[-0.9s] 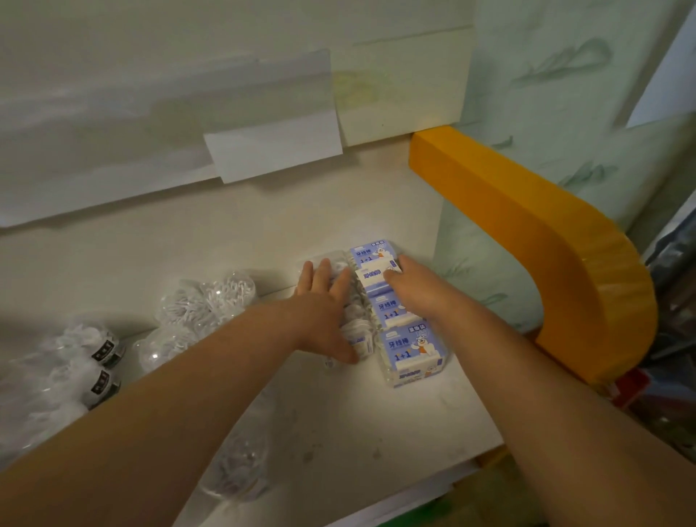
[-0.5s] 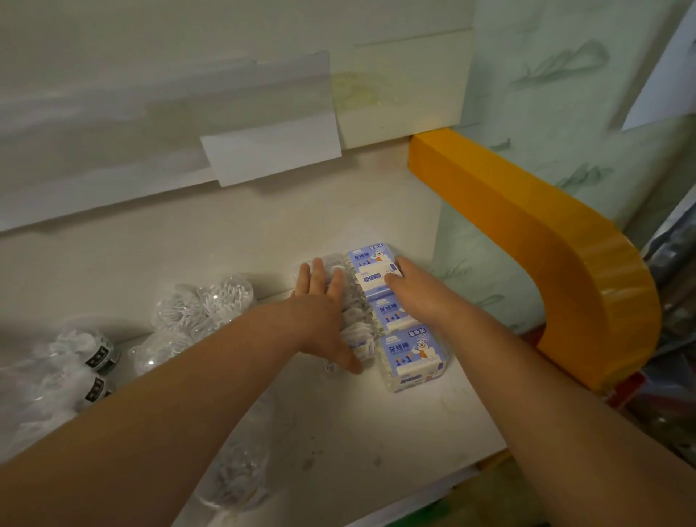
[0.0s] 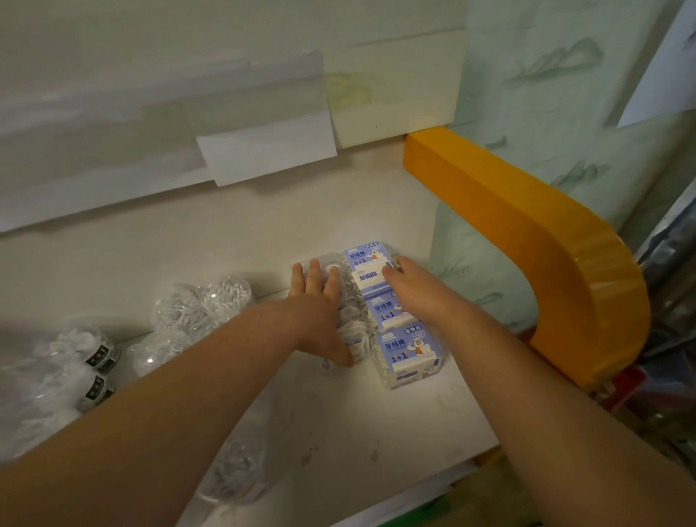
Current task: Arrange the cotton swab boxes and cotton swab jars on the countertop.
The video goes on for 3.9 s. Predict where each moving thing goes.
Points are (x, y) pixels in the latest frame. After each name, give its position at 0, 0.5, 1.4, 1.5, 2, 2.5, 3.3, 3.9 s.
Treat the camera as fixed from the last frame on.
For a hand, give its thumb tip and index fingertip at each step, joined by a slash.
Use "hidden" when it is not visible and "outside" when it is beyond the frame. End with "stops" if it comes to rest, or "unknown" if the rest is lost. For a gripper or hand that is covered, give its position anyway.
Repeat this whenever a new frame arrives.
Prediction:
left hand: (352, 362)/(335, 266) (350, 360)/(335, 266) (355, 360)/(343, 266) (356, 358)/(341, 265) (355, 358)/(340, 263) (356, 358)/(340, 264) (363, 354)/(341, 266) (365, 357)/(339, 260)
right hand: (386, 264)/(390, 256) (363, 294)/(386, 268) (374, 267)/(393, 252) (372, 267)/(389, 256) (370, 267)/(390, 250) (365, 356)/(391, 304) (367, 379)/(407, 285) (367, 382)/(408, 287)

